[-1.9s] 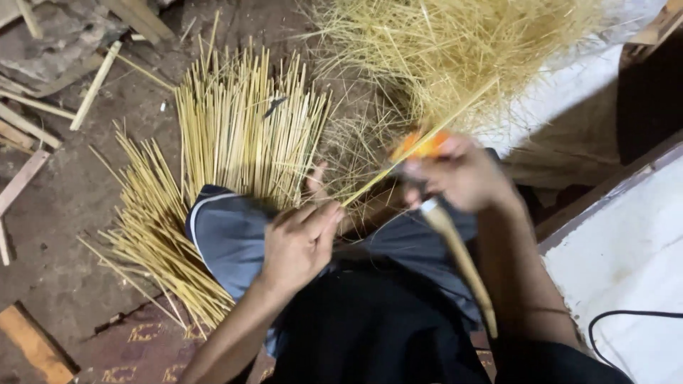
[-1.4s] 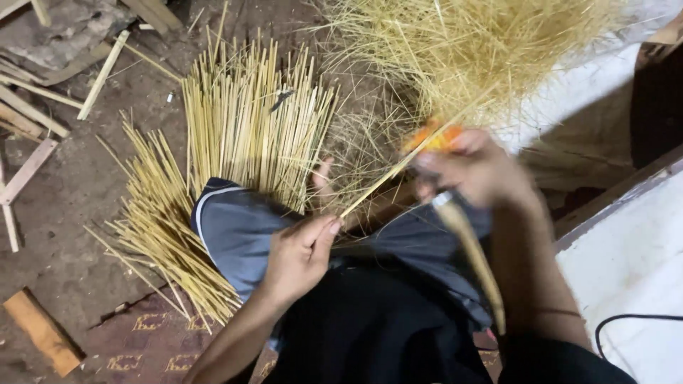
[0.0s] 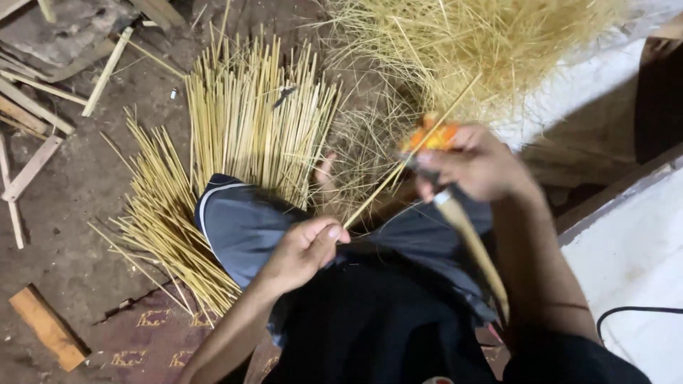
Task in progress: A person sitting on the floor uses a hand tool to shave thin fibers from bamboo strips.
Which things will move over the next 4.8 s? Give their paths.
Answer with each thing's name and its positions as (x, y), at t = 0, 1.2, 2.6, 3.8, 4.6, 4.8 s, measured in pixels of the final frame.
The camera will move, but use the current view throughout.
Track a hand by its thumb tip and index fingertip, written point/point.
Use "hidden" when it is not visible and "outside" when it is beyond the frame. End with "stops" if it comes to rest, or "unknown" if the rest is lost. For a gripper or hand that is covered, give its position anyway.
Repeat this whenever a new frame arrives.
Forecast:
knife with long wooden handle: (467, 235) (440, 243) (473, 252) (488, 232) (447, 256) (486, 215)
thin bamboo strip: (406, 161) (330, 193) (444, 141) (404, 166) (410, 154) (390, 167)
left hand: (335, 230)/(347, 242) (361, 188)/(364, 176) (353, 222)/(364, 225) (335, 220)/(342, 214) (337, 215)/(341, 211) (317, 227)/(322, 221)
right hand: (423, 157)/(415, 164) (410, 156)/(410, 165) (433, 148)/(431, 161) (471, 143)/(460, 139) (400, 176)/(390, 167) (473, 110)/(476, 119)

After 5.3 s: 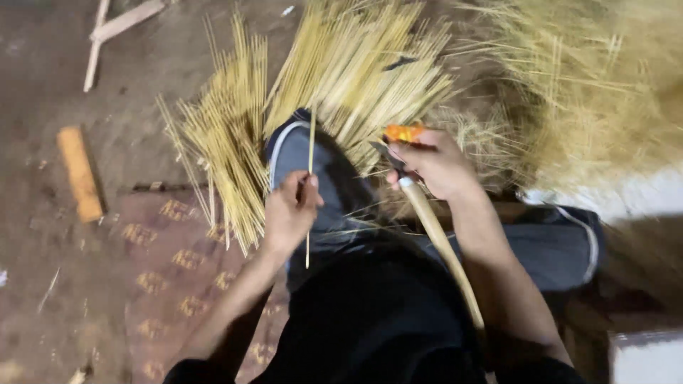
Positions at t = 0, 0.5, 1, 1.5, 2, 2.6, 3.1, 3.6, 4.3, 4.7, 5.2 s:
knife with long wooden handle: (437, 233) (314, 205) (316, 205) (309, 193) (304, 192) (409, 162) (419, 186) (445, 213) (586, 299) (515, 313) (520, 324)
thin bamboo strip: (311, 181) (213, 185) hidden hidden hidden hidden hidden hidden hidden hidden hidden
thin bamboo strip: hidden hidden hidden hidden hidden hidden hidden (387, 14) (518, 185) (550, 187) (563, 195)
smaller bunch of bamboo sticks: (226, 144) (226, 144) (227, 138) (222, 149) (216, 147) (214, 154) stops
left hand: (313, 182)/(314, 184) (222, 187)/(220, 190) (240, 173)/(199, 176) (238, 172)/(199, 164) (240, 167)/(217, 157) (305, 88)/(303, 89) (323, 91)/(315, 88) (348, 74)/(350, 68) (408, 211)/(417, 208) (426, 224)/(439, 228) (429, 227)/(439, 229)
right hand: (392, 146)/(393, 146) (228, 152)/(235, 154) (234, 153)/(242, 153) (235, 137)/(245, 139) (229, 134)/(239, 139) (373, 75)/(377, 78) (393, 100)/(397, 103) (431, 119)/(436, 126) (604, 182)/(610, 183) (494, 217)/(490, 213) (506, 222)/(498, 202)

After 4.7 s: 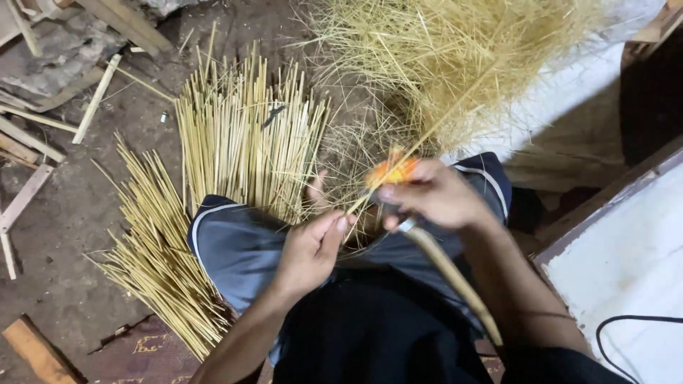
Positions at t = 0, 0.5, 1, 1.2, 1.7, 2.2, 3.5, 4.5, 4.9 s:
knife with long wooden handle: (443, 261) (445, 269) (468, 244) (445, 269) (526, 205) (435, 245) (446, 271) (503, 211) (491, 231)
thin bamboo strip: (418, 143) (431, 144) (418, 143) (423, 144) (347, 156) (321, 197) (413, 160) (382, 167) (386, 182)
left hand: (340, 223)/(354, 220) (345, 224)/(356, 221) (342, 221)/(358, 224) (343, 218)/(361, 224) (304, 234)/(316, 231) (363, 201)/(375, 198) (343, 235)/(354, 229) (320, 236)/(325, 231) (325, 243)/(332, 237)
right hand: (388, 190)/(384, 188) (395, 190)/(380, 176) (409, 166)/(401, 167) (384, 194)/(378, 197) (520, 86)/(517, 74) (402, 161)/(388, 151) (393, 197)/(385, 193) (481, 106)/(481, 112) (454, 130)/(453, 134)

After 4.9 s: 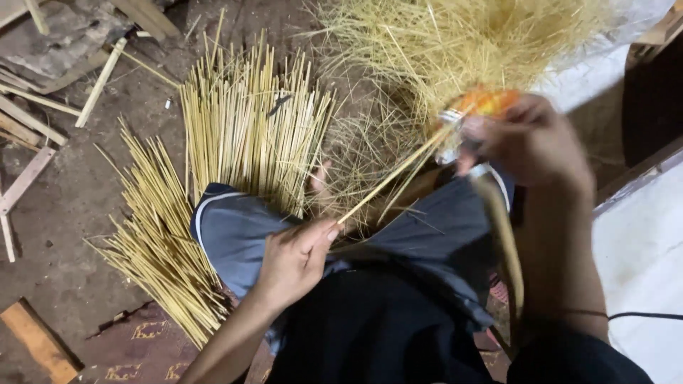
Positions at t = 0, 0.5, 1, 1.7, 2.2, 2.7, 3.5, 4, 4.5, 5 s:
knife with long wooden handle: (502, 224) (490, 231) (519, 203) (475, 236) (430, 246) (439, 246) (476, 199) (327, 240) (269, 258) (295, 215)
thin bamboo strip: (397, 171) (397, 176) (387, 165) (399, 161) (291, 174) (393, 148) (361, 169) (182, 205) (150, 262) hidden
left hand: (332, 229)/(340, 223) (330, 232)/(338, 229) (318, 222)/(329, 208) (328, 216)/(337, 207) (340, 165)/(343, 152) (332, 212)/(337, 207) (294, 231)/(297, 225) (208, 256)/(209, 250) (184, 285)/(183, 286) (191, 211)/(185, 208)
right hand: (472, 121)/(470, 124) (457, 143)/(447, 147) (505, 103)/(500, 113) (438, 143)/(437, 144) (394, 157)/(395, 166) (393, 159)/(384, 155) (448, 94)/(465, 105) (242, 203)/(252, 199) (166, 254)/(174, 245) (200, 169)/(211, 167)

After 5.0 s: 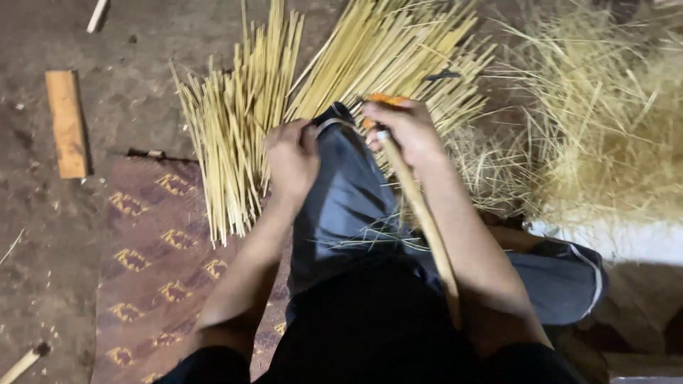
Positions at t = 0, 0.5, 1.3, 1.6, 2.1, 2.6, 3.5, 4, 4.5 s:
knife with long wooden handle: (419, 211) (484, 257) (543, 329) (646, 314) (627, 351) (607, 351) (597, 374) (673, 370) outside
thin bamboo strip: hidden hidden (612, 210) (544, 214) (552, 230) (629, 234) (621, 241) (582, 242) (566, 235)
left hand: (312, 133)/(310, 127) (380, 104)/(378, 95) (479, 228)/(485, 224) (431, 230)/(436, 226) (430, 242)/(438, 241) (477, 256)/(483, 258) (478, 263)/(482, 277) (448, 256)/(456, 259) (436, 241)/(445, 242)
right hand: (367, 107)/(371, 111) (475, 157)/(472, 164) (542, 226)/(545, 219) outside outside (618, 247)/(615, 251) (602, 260)/(593, 265) outside outside

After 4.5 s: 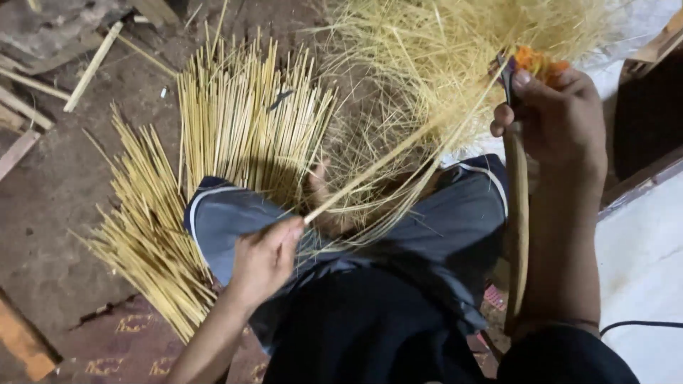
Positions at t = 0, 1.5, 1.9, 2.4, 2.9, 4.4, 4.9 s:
knife with long wooden handle: (519, 192) (438, 242) (433, 248) (444, 250) (427, 264) (452, 265) (471, 241)
thin bamboo strip: (388, 157) (311, 203) (318, 237) (335, 181) (402, 160) (399, 177) (398, 175)
left hand: (298, 228)/(306, 224) (366, 209)/(369, 197) (319, 215)/(321, 215) (329, 205)/(329, 202) (351, 207)/(356, 199) (343, 227)/(351, 224) (341, 230)/(348, 229)
right hand: (506, 91)/(498, 101) (406, 153)/(400, 156) (400, 159)/(399, 166) (414, 160)/(414, 168) (385, 188)/(378, 182) (405, 182)/(399, 180) (429, 160)/(423, 160)

